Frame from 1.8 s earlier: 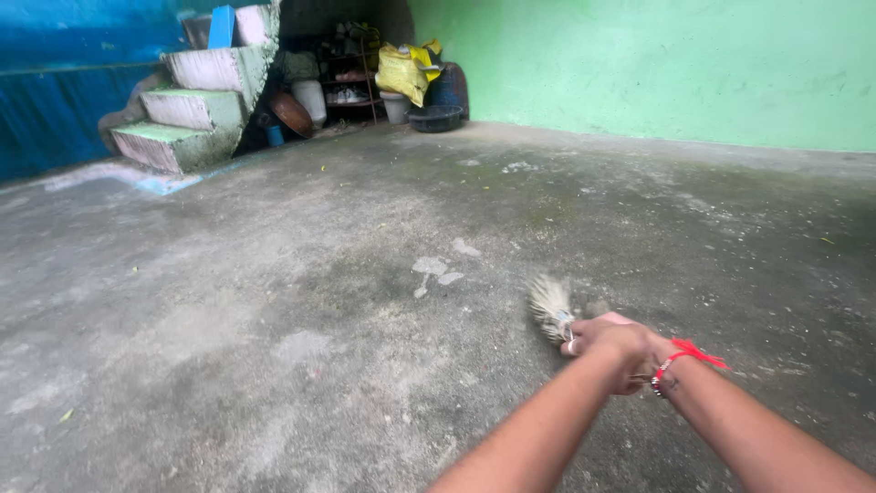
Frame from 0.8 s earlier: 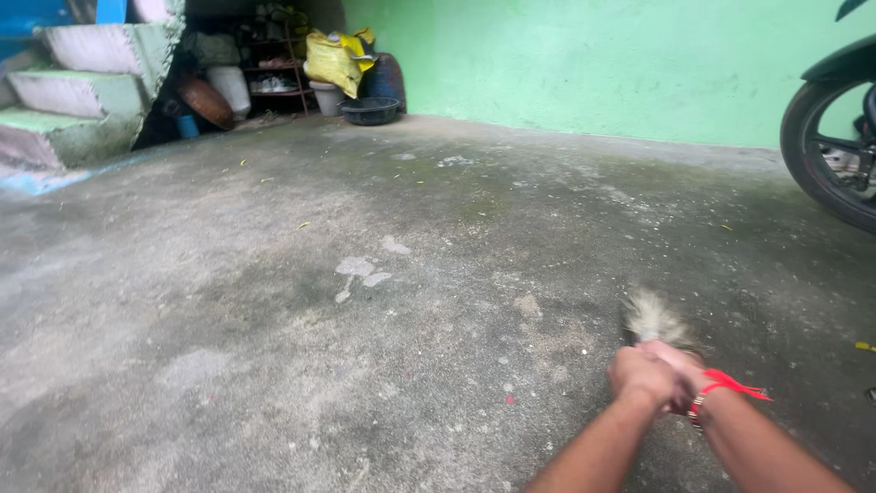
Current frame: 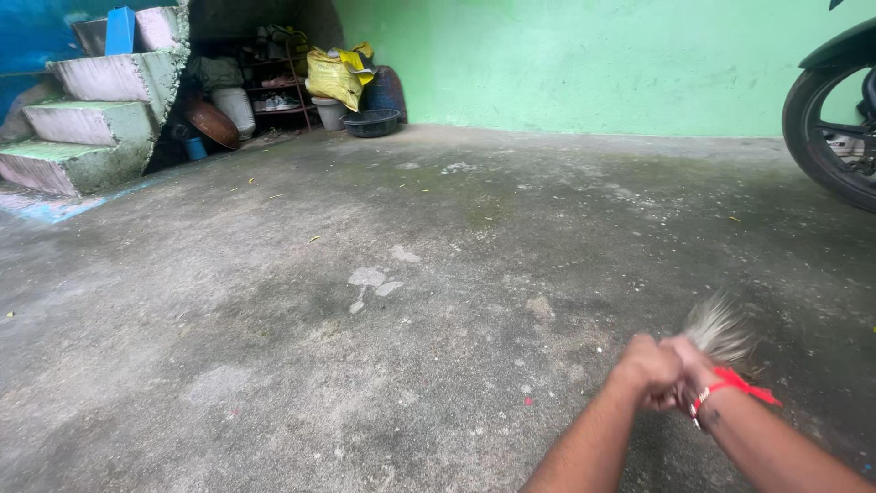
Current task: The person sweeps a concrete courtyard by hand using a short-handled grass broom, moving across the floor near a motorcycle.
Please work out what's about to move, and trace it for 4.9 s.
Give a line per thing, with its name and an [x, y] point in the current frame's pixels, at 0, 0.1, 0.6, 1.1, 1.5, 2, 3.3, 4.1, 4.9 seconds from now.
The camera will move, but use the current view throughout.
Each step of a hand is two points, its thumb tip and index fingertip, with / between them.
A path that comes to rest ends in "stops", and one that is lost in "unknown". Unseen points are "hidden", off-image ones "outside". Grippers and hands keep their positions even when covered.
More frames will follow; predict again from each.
short grass broom: [704, 345] [679, 351] [584, 302] [582, 365] [570, 311] [647, 325] [548, 341] [586, 344] [550, 293]
left hand: [677, 359]/[677, 373] [667, 366]/[671, 385] [601, 334]/[584, 340] [570, 374]/[574, 396] [564, 282]/[566, 295] [666, 340]/[667, 350] [486, 342]/[493, 369] [551, 366]/[555, 381] [495, 307]/[495, 337]
right hand: [654, 346]/[655, 359] [643, 363]/[646, 376] [580, 322]/[581, 329] [532, 350]/[522, 381] [561, 266]/[555, 290] [666, 341]/[656, 352] [475, 350]/[473, 372] [537, 341]/[529, 360] [498, 302]/[491, 311]

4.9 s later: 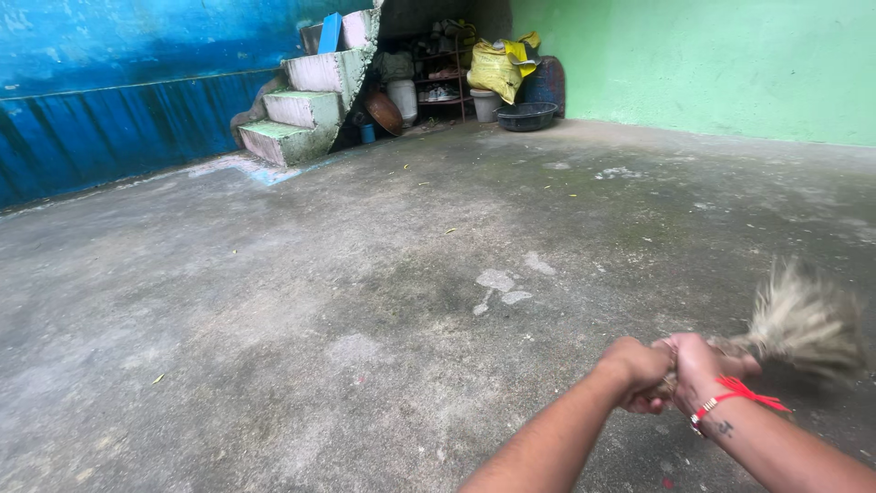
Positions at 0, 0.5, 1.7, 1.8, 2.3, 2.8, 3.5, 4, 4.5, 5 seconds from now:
short grass broom: [746, 346] [616, 352] [594, 351] [635, 378] [693, 473] [502, 365] [450, 392] [597, 399] [472, 413] [588, 389]
left hand: [668, 349]/[663, 384] [581, 365]/[587, 393] [540, 360]/[545, 387] [578, 391]/[584, 418] outside [439, 390]/[448, 413] [376, 400]/[396, 420] [588, 398]/[587, 414] [424, 448]/[423, 455] [526, 425]/[524, 421]
right hand: [661, 339]/[648, 346] [567, 352]/[560, 368] [547, 334]/[541, 344] [581, 366]/[571, 375] [668, 453]/[662, 449] [492, 361]/[499, 358] [429, 362]/[408, 380] [558, 360]/[541, 404] [416, 405]/[407, 410] [528, 378]/[530, 381]

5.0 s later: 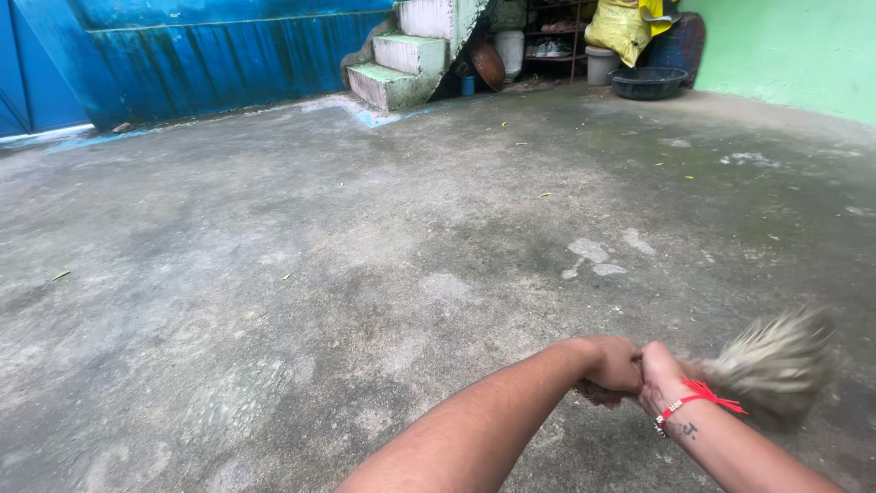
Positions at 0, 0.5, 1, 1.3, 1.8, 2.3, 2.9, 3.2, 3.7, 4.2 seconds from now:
short grass broom: [709, 374] [554, 295] [679, 365] [599, 310] [692, 368] [563, 330] [583, 343] [645, 428] [513, 427] [510, 435]
left hand: [635, 389]/[630, 386] [554, 354]/[543, 350] [632, 403]/[614, 384] [607, 368]/[578, 356] [604, 380]/[610, 353] [511, 361]/[506, 356] [495, 409]/[505, 377] [528, 456]/[541, 438] [408, 461]/[425, 442] [378, 470]/[410, 439]
right hand: [631, 349]/[628, 355] [528, 302]/[539, 301] [611, 359]/[603, 364] [572, 313]/[570, 321] [608, 341]/[599, 341] [508, 319]/[501, 323] [533, 334]/[534, 340] [582, 406]/[581, 412] [469, 409]/[462, 414] [455, 405]/[445, 409]

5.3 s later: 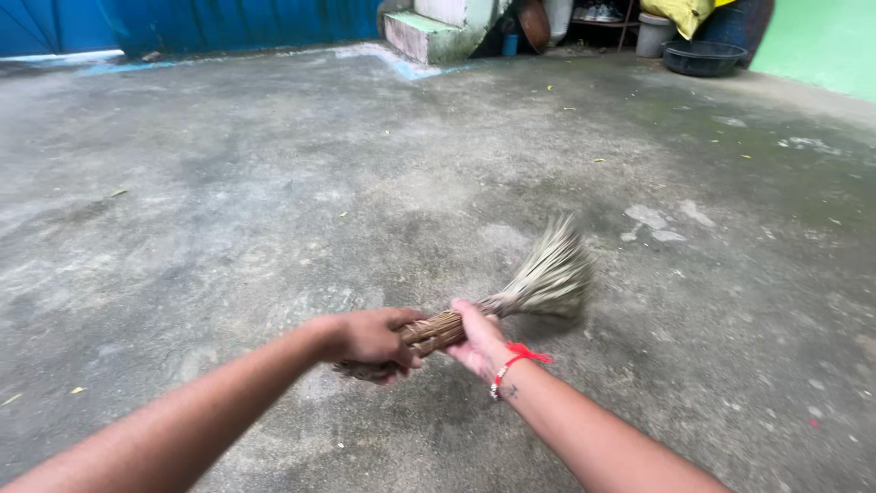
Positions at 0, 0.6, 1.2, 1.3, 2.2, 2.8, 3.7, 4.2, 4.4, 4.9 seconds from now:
short grass broom: [495, 305] [542, 346] [555, 269] [594, 267] [660, 275] [736, 252] [746, 263] [610, 232] [656, 225] [614, 246]
left hand: [416, 366]/[433, 330] [472, 390]/[482, 361] [587, 316]/[586, 319] [624, 304]/[624, 305] [632, 285]/[630, 287] [672, 261]/[669, 263] [674, 306]/[652, 319] [613, 274]/[599, 285] [624, 277]/[610, 288] [634, 296]/[615, 304]
right hand: [457, 300]/[454, 307] [502, 341]/[490, 349] [538, 279]/[527, 308] [589, 269]/[566, 290] [601, 251]/[592, 268] [653, 237]/[645, 251] [653, 267]/[667, 280] [571, 246]/[570, 253] [602, 241]/[624, 238] [581, 270]/[577, 276]

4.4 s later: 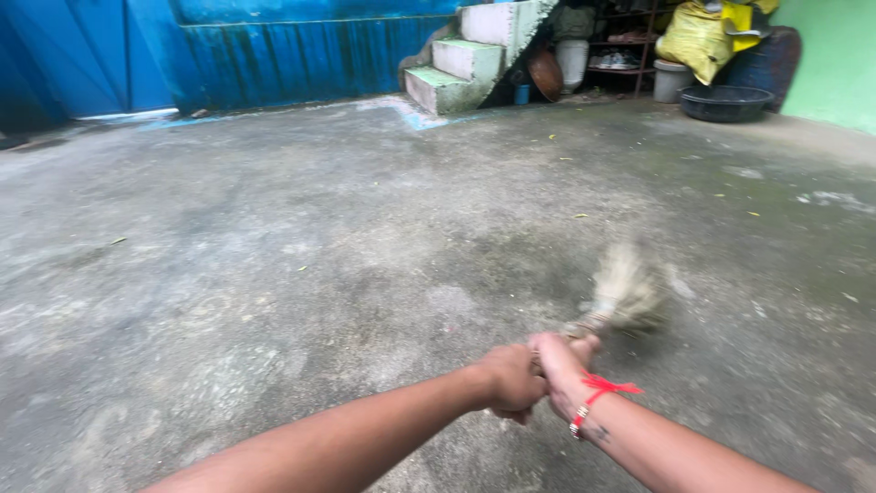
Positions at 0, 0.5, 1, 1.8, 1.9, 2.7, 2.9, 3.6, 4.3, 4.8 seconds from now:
short grass broom: [591, 325] [558, 340] [691, 392] [692, 347] [733, 398] [822, 452] outside outside [854, 394] outside
left hand: [548, 387]/[533, 400] [568, 407]/[550, 413] [616, 407]/[587, 408] [648, 409]/[650, 411] [662, 429]/[658, 438] [698, 464]/[680, 469] [712, 492]/outside outside [863, 461]/[862, 469] [850, 459]/[829, 463]
right hand: [537, 337]/[567, 332] [527, 363]/[525, 368] [603, 365]/[587, 376] [632, 357]/[613, 367] [634, 380]/[610, 395] [684, 413]/[645, 423] [702, 440]/[659, 447] outside [816, 395]/[812, 414] [794, 414]/[779, 423]

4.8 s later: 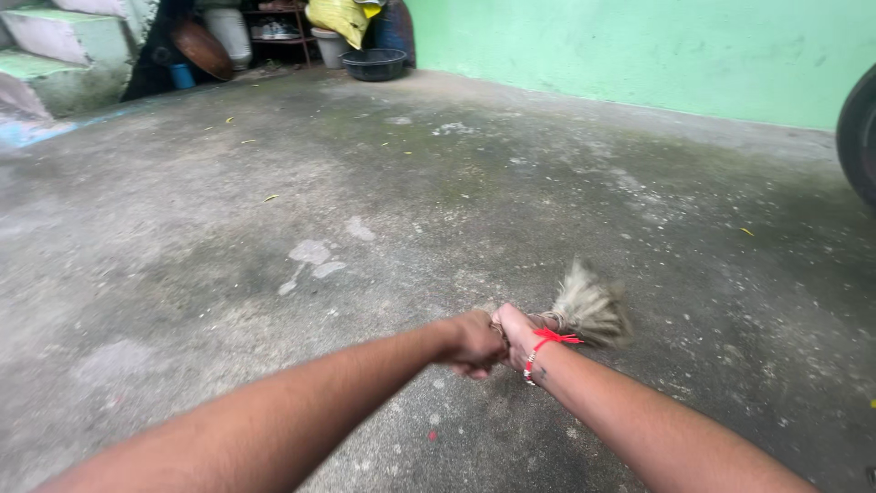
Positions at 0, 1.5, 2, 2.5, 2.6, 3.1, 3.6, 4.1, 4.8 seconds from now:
short grass broom: [557, 320] outside [667, 341] [669, 385] [620, 357] [646, 310] [636, 345] [615, 316] [497, 276]
yellow leaf: [872, 404] hidden hidden [744, 363] [742, 368] [742, 368] [556, 280] [448, 229] [453, 225]
left hand: [503, 352]/[492, 361] outside [713, 441]/[659, 404] [648, 428]/[632, 435] [604, 401]/[594, 410] [619, 368]/[620, 369] [617, 379]/[596, 367] [580, 362]/[575, 364] [536, 334]/[536, 338]
right hand: [493, 319]/[493, 327] [724, 453]/[701, 462] [659, 376]/[668, 369] [608, 392]/[608, 394] [571, 371]/[572, 375] [613, 323]/[614, 333] [591, 340]/[581, 354] [579, 333]/[593, 329] [511, 298]/[507, 299]

